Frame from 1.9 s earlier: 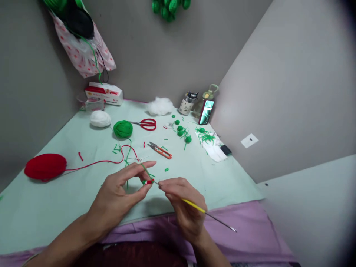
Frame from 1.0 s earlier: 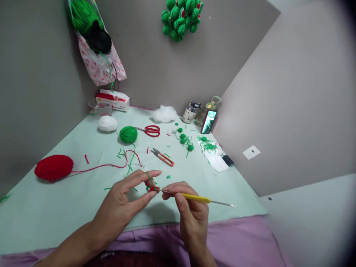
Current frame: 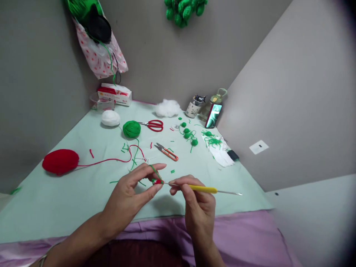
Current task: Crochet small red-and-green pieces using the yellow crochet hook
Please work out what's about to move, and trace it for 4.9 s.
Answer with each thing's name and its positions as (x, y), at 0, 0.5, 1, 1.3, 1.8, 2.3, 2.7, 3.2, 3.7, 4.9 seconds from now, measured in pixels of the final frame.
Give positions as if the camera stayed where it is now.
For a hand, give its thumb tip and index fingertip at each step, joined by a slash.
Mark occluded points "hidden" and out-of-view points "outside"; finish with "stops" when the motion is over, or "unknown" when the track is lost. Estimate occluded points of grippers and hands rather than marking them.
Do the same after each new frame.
yellow crochet hook: (202, 189) (182, 226) (188, 218) (186, 212) (191, 209) (198, 189) (196, 179) (190, 173) (191, 173) (179, 164)
small red-and-green crochet piece: (158, 182) (155, 175) (159, 173) (158, 175) (155, 174) (154, 175) (157, 174) (158, 177) (158, 177) (152, 177)
left hand: (160, 183)/(164, 167) (160, 176)/(161, 162) (161, 173)/(160, 156) (162, 175)/(162, 157) (158, 174)/(157, 150) (153, 175)/(160, 159) (160, 177)/(162, 159) (162, 174)/(164, 159) (161, 173)/(165, 160) (155, 167)/(160, 159)
right hand: (183, 184)/(174, 184) (166, 199)/(160, 185) (166, 194)/(161, 186) (168, 188)/(161, 181) (169, 187)/(161, 184) (179, 181)/(173, 181) (182, 174)/(178, 175) (179, 169)/(175, 170) (179, 169)/(174, 170) (168, 163)/(162, 165)

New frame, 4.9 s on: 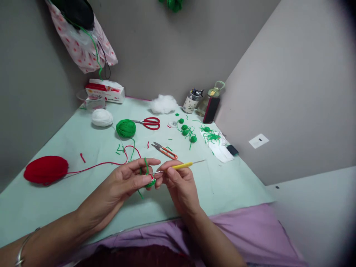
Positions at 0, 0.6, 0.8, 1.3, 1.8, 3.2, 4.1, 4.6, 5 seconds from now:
yellow crochet hook: (180, 167) (193, 179) (200, 187) (180, 257) (198, 231) (208, 247) (187, 253) (207, 237) (210, 222)
small red-and-green crochet piece: (151, 182) (157, 186) (156, 189) (153, 191) (161, 197) (156, 192) (160, 197) (155, 192) (153, 190)
left hand: (154, 172)/(159, 161) (160, 182)/(161, 165) (160, 189)/(161, 171) (153, 190)/(162, 177) (165, 195)/(163, 177) (159, 190)/(153, 166) (162, 196)/(157, 167) (161, 192)/(157, 161) (154, 190)/(159, 168)
right hand: (168, 167)/(161, 169) (178, 178)/(170, 179) (183, 185)/(174, 190) (169, 213)/(155, 207) (174, 201)/(168, 199) (179, 216)/(170, 211) (164, 211)/(157, 211) (177, 208)/(167, 207) (179, 205)/(171, 204)

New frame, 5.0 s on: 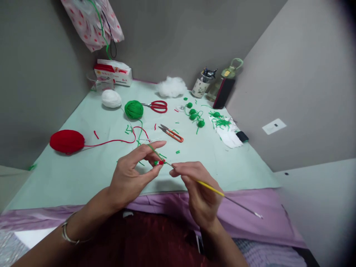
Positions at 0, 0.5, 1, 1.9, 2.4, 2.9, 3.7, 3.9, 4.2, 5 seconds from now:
yellow crochet hook: (211, 188) (213, 184) (209, 186) (200, 168) (203, 169) (207, 183) (202, 197) (203, 192) (206, 174) (204, 204)
small red-and-green crochet piece: (159, 162) (163, 164) (161, 163) (164, 164) (168, 164) (169, 167) (168, 171) (169, 171) (165, 167) (166, 168)
left hand: (160, 163)/(165, 143) (167, 164)/(167, 143) (166, 165)/(167, 143) (169, 162)/(168, 148) (170, 161)/(170, 149) (171, 163)/(170, 150) (173, 168)/(171, 150) (173, 168)/(172, 153) (170, 166)/(168, 151) (169, 165)/(168, 155)
right hand: (183, 176)/(175, 171) (186, 174)/(180, 172) (183, 175)/(176, 173) (189, 163)/(183, 163) (189, 163)/(183, 163) (181, 169)/(176, 165) (178, 176)/(172, 171) (178, 173)/(174, 168) (185, 169)/(178, 170) (180, 180)/(174, 176)

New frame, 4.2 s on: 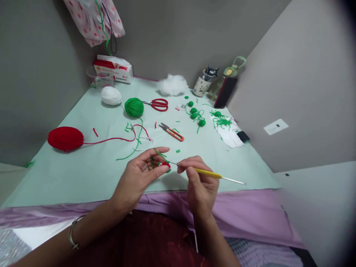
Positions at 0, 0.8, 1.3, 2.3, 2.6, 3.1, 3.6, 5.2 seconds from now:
yellow crochet hook: (207, 174) (205, 205) (207, 205) (209, 200) (212, 198) (209, 197) (211, 196) (214, 195)
left hand: (171, 165)/(168, 150) (169, 164)/(169, 154) (172, 166)/(170, 152) (171, 163)/(171, 152) (171, 164)/(170, 153) (171, 165)/(169, 153) (173, 167)/(169, 147) (173, 167)/(160, 137)
right hand: (186, 169)/(179, 169) (180, 180)/(174, 176) (181, 181)/(177, 176) (185, 180)/(181, 173) (188, 181)/(182, 175) (185, 180)/(178, 174) (189, 182)/(182, 173) (191, 182)/(184, 176)

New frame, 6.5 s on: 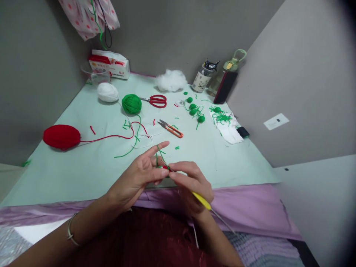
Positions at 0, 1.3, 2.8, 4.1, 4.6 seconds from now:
yellow crochet hook: (202, 200) (210, 191) (208, 173) (184, 213) (194, 209)
small red-and-green crochet piece: (166, 169) (164, 162) (165, 162) (168, 165) (165, 159)
left hand: (172, 169)/(169, 142) (169, 165)/(162, 134) (170, 165)/(164, 135) (171, 164)/(164, 135) (164, 160)/(163, 132)
right hand: (178, 182)/(169, 176) (183, 175)/(176, 173) (193, 168)/(187, 167) (170, 201)/(169, 192) unknown

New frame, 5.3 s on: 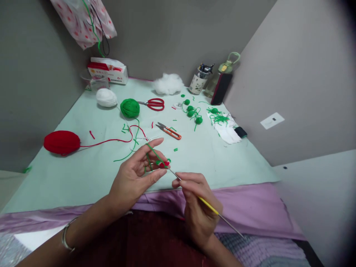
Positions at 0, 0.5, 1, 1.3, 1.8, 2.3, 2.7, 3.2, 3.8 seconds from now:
yellow crochet hook: (206, 203) (206, 188) (203, 183) (202, 180) (202, 176) (206, 174) (214, 188) (217, 189) (213, 188)
small red-and-green crochet piece: (164, 165) (164, 165) (163, 166) (167, 168) stops
left hand: (167, 168)/(162, 141) (166, 168)/(165, 145) (164, 168)/(165, 148) (168, 168)/(167, 148) (173, 168)/(171, 147) (171, 166)/(170, 150) (170, 167)/(169, 154) (169, 165)/(167, 157) (170, 166)/(162, 141)
right hand: (183, 188)/(179, 185) (186, 178)/(184, 174) (190, 178)/(187, 175) (191, 175)/(187, 174) (185, 170)/(183, 166) (191, 168)/(185, 165) (190, 178)/(182, 173) (195, 176)/(188, 172) (189, 176)/(182, 172)

